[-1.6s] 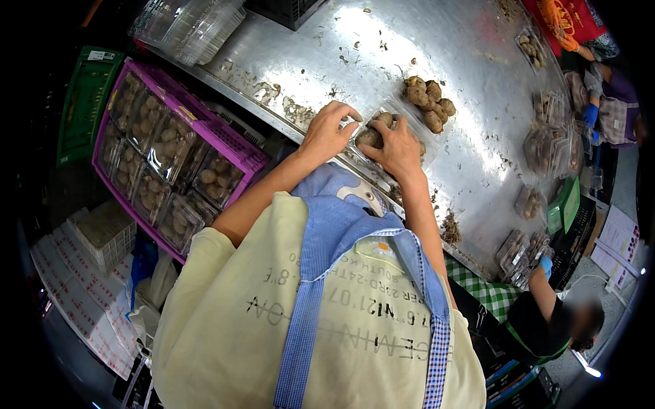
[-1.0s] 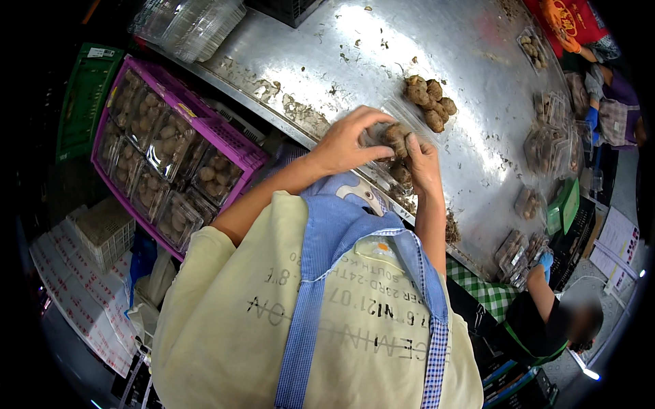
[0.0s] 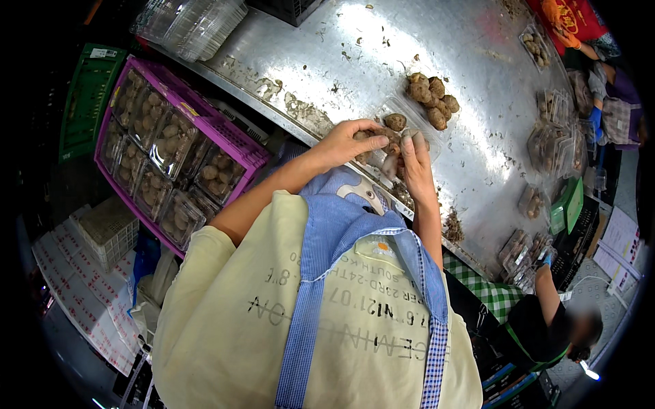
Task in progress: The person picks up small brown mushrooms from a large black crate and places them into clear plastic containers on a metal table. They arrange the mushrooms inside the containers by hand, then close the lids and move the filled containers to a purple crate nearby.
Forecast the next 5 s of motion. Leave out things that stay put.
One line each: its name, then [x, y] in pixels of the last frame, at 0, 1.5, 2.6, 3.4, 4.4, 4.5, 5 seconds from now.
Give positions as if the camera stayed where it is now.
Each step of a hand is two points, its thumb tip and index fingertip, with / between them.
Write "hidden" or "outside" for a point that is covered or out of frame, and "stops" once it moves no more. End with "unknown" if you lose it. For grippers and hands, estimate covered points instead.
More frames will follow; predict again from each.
clear plastic clamshell of brown tubers: [403, 130] [403, 130] [403, 130] [403, 130] [402, 131] [397, 144] [376, 148]
round brown tuber: hidden [385, 136] [392, 150] [386, 145] hidden hidden hidden
left hand: [384, 140]/[386, 135] [373, 135]/[377, 124] [390, 167]/[401, 138] [383, 156]/[388, 130] [392, 62]/[405, 83] [386, 72]/[398, 90] [362, 120]/[364, 110]
right hand: [406, 137]/[398, 142] [408, 167]/[424, 151] [407, 152]/[399, 151] [418, 152]/[417, 149] [457, 147]/[450, 129] [454, 150]/[441, 134] [420, 165]/[414, 156]

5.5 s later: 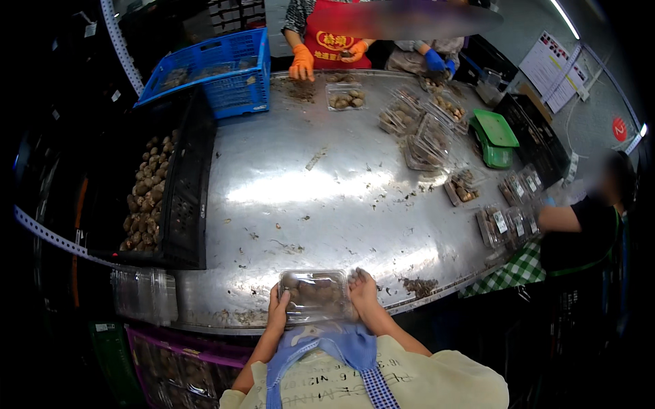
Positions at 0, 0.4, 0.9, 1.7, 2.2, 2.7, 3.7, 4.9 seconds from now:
clear plastic clamshell of brown tubers: [314, 297] [317, 295] [320, 290] [315, 289] [347, 277] [473, 149] [472, 150] hidden
left hand: [286, 293]/[284, 283] [291, 294]/[280, 281] [293, 281]/[285, 271] [290, 289]/[281, 280] [313, 278]/[309, 263] [323, 289]/[322, 286] [322, 294]/[321, 290] [182, 290]/[192, 291]
right hand: [361, 271]/[355, 271] [351, 301]/[347, 304] [345, 300]/[357, 284] [334, 284]/[340, 270] [371, 274]/[367, 255] [485, 164]/[481, 161] [478, 153]/[471, 159] [340, 267]/[336, 268]

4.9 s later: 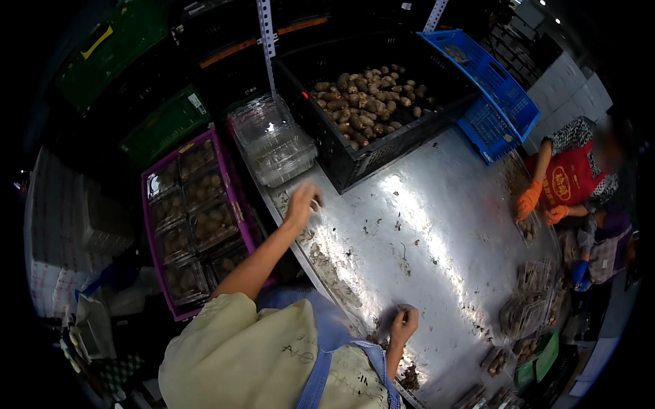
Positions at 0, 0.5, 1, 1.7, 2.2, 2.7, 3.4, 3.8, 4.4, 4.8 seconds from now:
clear plastic clamshell of brown tubers: [214, 224] [214, 224] [215, 222] [221, 225] [242, 235] [383, 290] [396, 289] [394, 294] [369, 306] [372, 313]
left hand: [311, 185]/[317, 195] [206, 217]/[197, 215] [210, 226]/[219, 233] [217, 229]/[224, 233] [236, 247]/[243, 237] [378, 282]/[378, 261] [388, 285]/[387, 262] [388, 285]/[397, 260] [380, 274]/[384, 273] [377, 291]/[381, 283]
right hand: [404, 312]/[401, 309] [399, 310]/[397, 308] [387, 301]/[384, 297] [392, 297]/[389, 294] [383, 285]/[381, 283] [401, 281]/[386, 275] [404, 278]/[416, 266] [404, 277]/[412, 272] [389, 300]/[394, 293] [401, 333]/[409, 329]

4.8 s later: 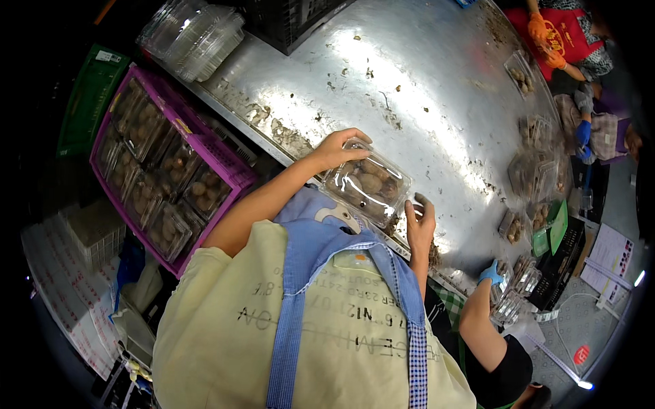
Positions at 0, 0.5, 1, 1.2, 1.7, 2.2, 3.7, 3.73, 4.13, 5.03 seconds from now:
clear plastic clamshell of brown tubers: [368, 183] [370, 184] [391, 178] [393, 168] [396, 183] [399, 198] [363, 139] [363, 141] [376, 163] [397, 172]
left hand: [366, 154]/[370, 144] [365, 150]/[369, 140] [359, 145]/[354, 135] [352, 144]/[348, 136] [359, 186]/[347, 165] [350, 170]/[347, 165] [327, 124]/[326, 123] [328, 127]/[326, 127] [341, 168]/[335, 163] [368, 177]/[369, 155]
right hand: [409, 201]/[417, 195] [402, 182]/[411, 174] [416, 183]/[423, 173] [407, 192]/[409, 183] [408, 176]/[413, 166] [402, 162]/[408, 156] [393, 199]/[397, 199] [393, 197]/[397, 197] [406, 173]/[414, 161] [380, 194]/[396, 174]

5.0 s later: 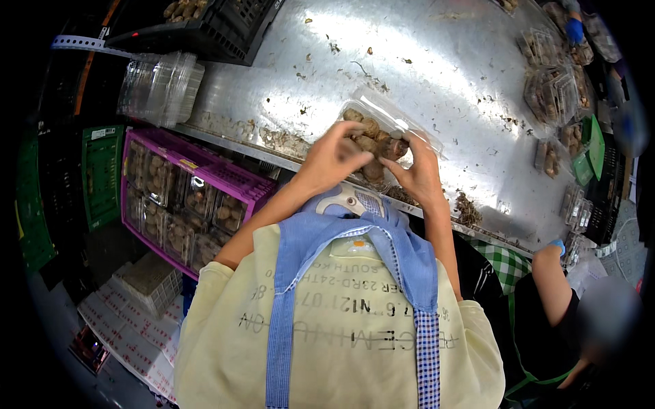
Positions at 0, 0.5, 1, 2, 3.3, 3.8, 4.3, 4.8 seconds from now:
small oval brown tuber: [394, 149] [378, 147] [372, 148] [402, 121] [405, 85] stops
lumpy light brown tuber: hidden hidden hidden [366, 146] [372, 142] [371, 142] [244, 6] hidden
small tapered brown tuber: hidden hidden hidden hidden hidden hidden [340, 133] [355, 146]
left hand: [363, 153]/[358, 130] [370, 155]/[374, 132] [366, 153]/[372, 132] [352, 145]/[359, 133] [351, 149]/[356, 129] [367, 158]/[369, 127] [262, 21]/[242, 1] [349, 148]/[360, 132]
right hand: [385, 166]/[395, 140] [383, 152]/[381, 136] [383, 149]/[380, 134] [414, 120]/[409, 112] [373, 154]/[381, 139] [380, 151]/[377, 131] [376, 146]/[373, 133] [390, 145]/[387, 137]

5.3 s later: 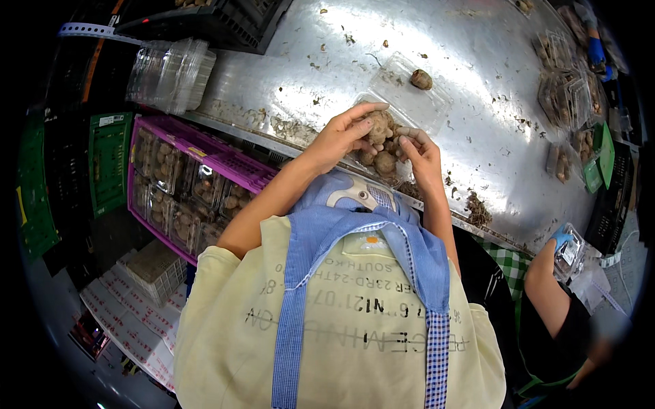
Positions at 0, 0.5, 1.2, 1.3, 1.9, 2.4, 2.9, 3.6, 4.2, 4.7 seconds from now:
small tapered brown tuber: [378, 128] [378, 136] [384, 141] [384, 141] [423, 115] [433, 99] stops
round brown tuber: hidden hidden hidden hidden hidden [383, 139] [375, 134] [416, 116] [420, 97] [420, 97]
small brown tuber: hidden hidden hidden hidden [395, 132] [395, 132] [395, 132] [395, 132] [394, 127] [382, 134]
left hand: [372, 123]/[385, 110] [371, 126]/[372, 126] [378, 132]/[371, 139] [379, 132]/[370, 138] [383, 174]/[394, 151] [376, 135]/[391, 122] [365, 125]/[383, 136] [360, 121]/[371, 124] [378, 142]/[377, 114] [380, 147]/[383, 119]
right hand: [401, 138]/[397, 131] [386, 145]/[389, 128] [396, 134]/[393, 136] [396, 134]/[392, 136] [421, 119]/[430, 109] [430, 126]/[437, 115] [396, 143]/[404, 124] [402, 129]/[413, 109] [396, 136]/[397, 119] [387, 142]/[383, 127]

